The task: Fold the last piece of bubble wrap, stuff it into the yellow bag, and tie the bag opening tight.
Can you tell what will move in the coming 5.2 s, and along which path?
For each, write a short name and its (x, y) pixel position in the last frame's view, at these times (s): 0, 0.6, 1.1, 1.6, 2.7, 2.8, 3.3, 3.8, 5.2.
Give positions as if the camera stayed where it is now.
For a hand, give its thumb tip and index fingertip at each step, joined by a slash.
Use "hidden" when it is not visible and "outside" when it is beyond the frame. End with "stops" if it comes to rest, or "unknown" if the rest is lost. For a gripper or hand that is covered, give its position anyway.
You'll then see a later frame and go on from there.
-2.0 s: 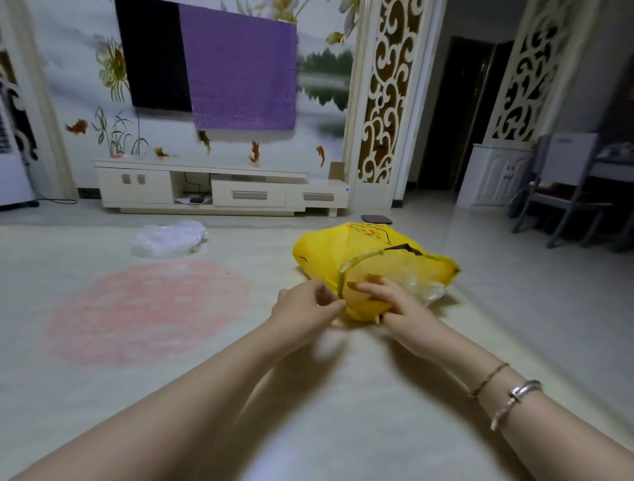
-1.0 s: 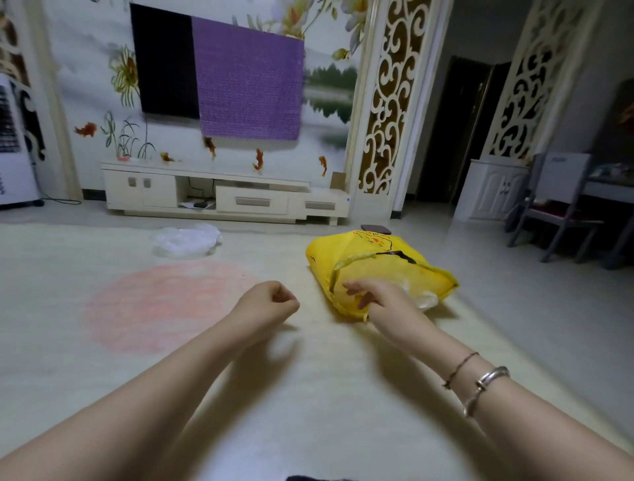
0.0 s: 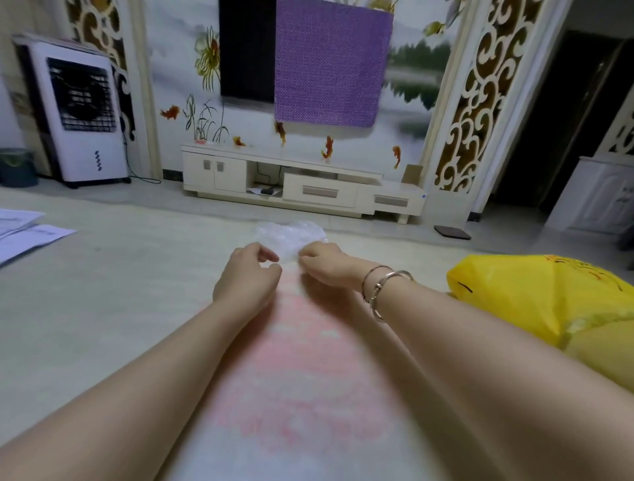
translucent white plastic wrap: (290, 239) (456, 347) (454, 349) (480, 415) (424, 398) (424, 398) (426, 401) (431, 400) (433, 342)
left hand: (272, 264)/(280, 257) (451, 327)/(450, 329) (413, 311)/(412, 310) (442, 273)/(413, 292) (379, 320)/(373, 309) (394, 347)/(400, 336) (417, 398)/(401, 326) (425, 461)/(405, 388) (420, 326)/(368, 288)
right hand: (307, 262)/(306, 276) (452, 319)/(460, 293) (498, 316)/(486, 307) (498, 313)/(500, 315) (472, 340)/(465, 318) (471, 357)/(439, 334) (466, 441)/(437, 343) (479, 418)/(451, 393) (471, 360)/(481, 344)

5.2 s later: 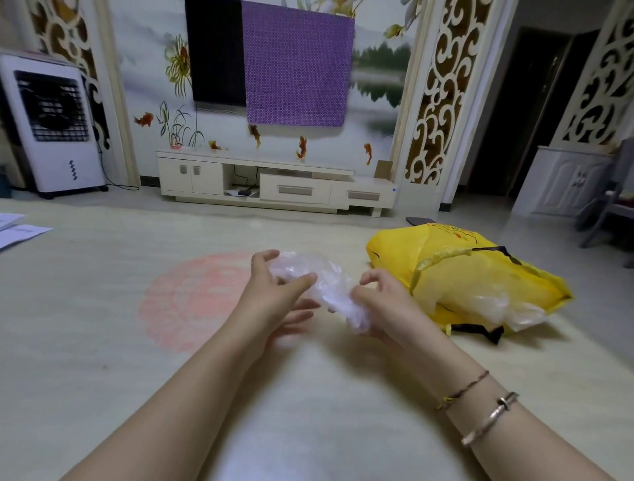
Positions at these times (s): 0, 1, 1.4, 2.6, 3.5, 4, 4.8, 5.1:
translucent white plastic wrap: (324, 285) (318, 318) (319, 313) (310, 314) (315, 312) (395, 287) hidden hidden
yellow drawstring bag with chick print: (464, 277) (464, 277) (464, 277) (464, 277) (464, 277) (464, 277) (449, 264) (430, 260)
left hand: (313, 274)/(282, 252) (294, 288)/(297, 272) (322, 330)/(329, 323) (295, 312)/(284, 296) (297, 304)/(295, 296) (356, 277)/(344, 271) (440, 310)/(426, 311) (419, 300)/(405, 309)
right hand: (353, 296)/(358, 284) (342, 345)/(332, 328) (339, 335)/(339, 331) (329, 334)/(304, 311) (322, 306)/(325, 282) (417, 287)/(401, 284) (434, 285)/(426, 281) (416, 269)/(410, 271)

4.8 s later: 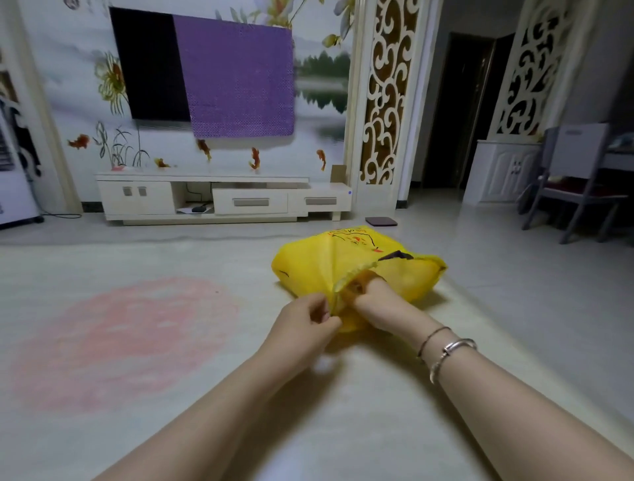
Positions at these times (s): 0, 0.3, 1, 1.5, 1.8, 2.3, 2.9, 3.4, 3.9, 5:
yellow drawstring bag with chick print: (357, 270) (341, 268) (292, 273) (295, 273) (293, 274) (300, 284) (298, 282) (300, 285) (298, 273) (300, 304)
left hand: (339, 320)/(323, 324) (312, 315)/(300, 325) (228, 216)/(213, 222) (289, 195)/(291, 182) (274, 207)/(274, 206) (301, 135)/(308, 132) (252, 131)/(262, 147) (273, 139)/(265, 149) (285, 146)/(292, 150) (301, 113)/(302, 117)
right hand: (344, 293)/(337, 290) (332, 277)/(329, 280) (319, 231)/(311, 226) (290, 187)/(292, 187) (347, 148)/(350, 153) (328, 189)/(318, 178) (341, 234)/(332, 239) (296, 189)/(306, 198) (295, 168)/(292, 177) (282, 221)/(270, 222)

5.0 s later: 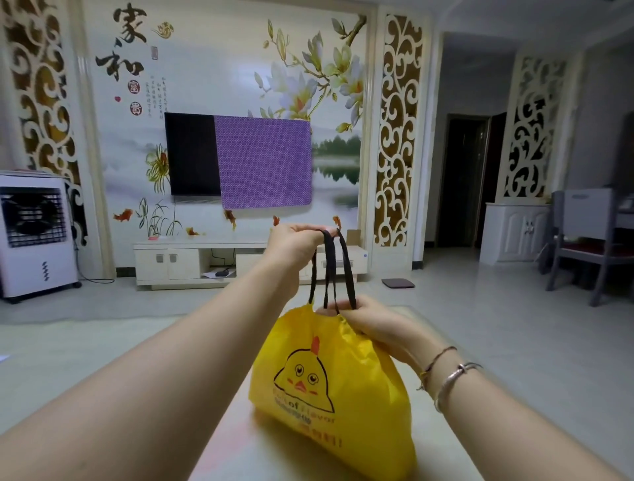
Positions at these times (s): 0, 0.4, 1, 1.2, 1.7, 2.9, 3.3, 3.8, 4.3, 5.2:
yellow drawstring bag with chick print: (333, 387) (332, 390) (340, 399) (337, 401) (334, 399) (333, 404) (331, 402) (327, 408) (312, 408) (353, 397)
left hand: (333, 229)/(334, 232) (344, 230)/(338, 234) (357, 300)/(334, 282) (352, 319)/(339, 293) (334, 298)/(336, 313) (312, 298)/(324, 303) (304, 285)/(316, 289) (324, 301)/(323, 300) (328, 297)/(308, 298) (352, 315)/(329, 327)
right hand: (318, 313)/(309, 315) (317, 287)/(306, 301) (333, 269)/(329, 289) (335, 273)/(332, 292) (345, 278)/(330, 298) (319, 295)/(314, 293) (318, 297)/(306, 280) (331, 302)/(323, 290) (329, 303)/(327, 298) (378, 325)/(381, 317)

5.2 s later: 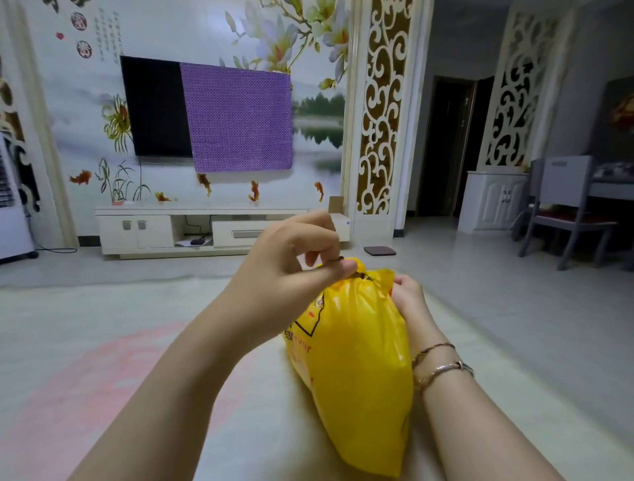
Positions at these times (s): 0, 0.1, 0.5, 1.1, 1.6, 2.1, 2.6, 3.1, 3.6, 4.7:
yellow drawstring bag with chick print: (352, 365) (341, 359) (315, 365) (320, 375) (319, 375) (336, 377) (312, 366) (304, 372) (312, 364) (302, 343)
left hand: (356, 265)/(327, 281) (341, 245)/(321, 270) (311, 252)/(320, 237) (329, 257)/(349, 261) (303, 242)/(323, 241) (300, 258)/(318, 252) (312, 265)/(313, 250) (291, 273)/(294, 252) (287, 264)/(298, 251) (304, 254)/(287, 270)
right hand: (374, 284)/(378, 276) (376, 280)/(376, 273) (371, 215)/(346, 238) (312, 232)/(301, 229) (324, 259)/(330, 266) (341, 231)/(348, 232) (342, 264)/(332, 253) (310, 277)/(303, 271) (311, 269)/(308, 256) (338, 252)/(337, 255)

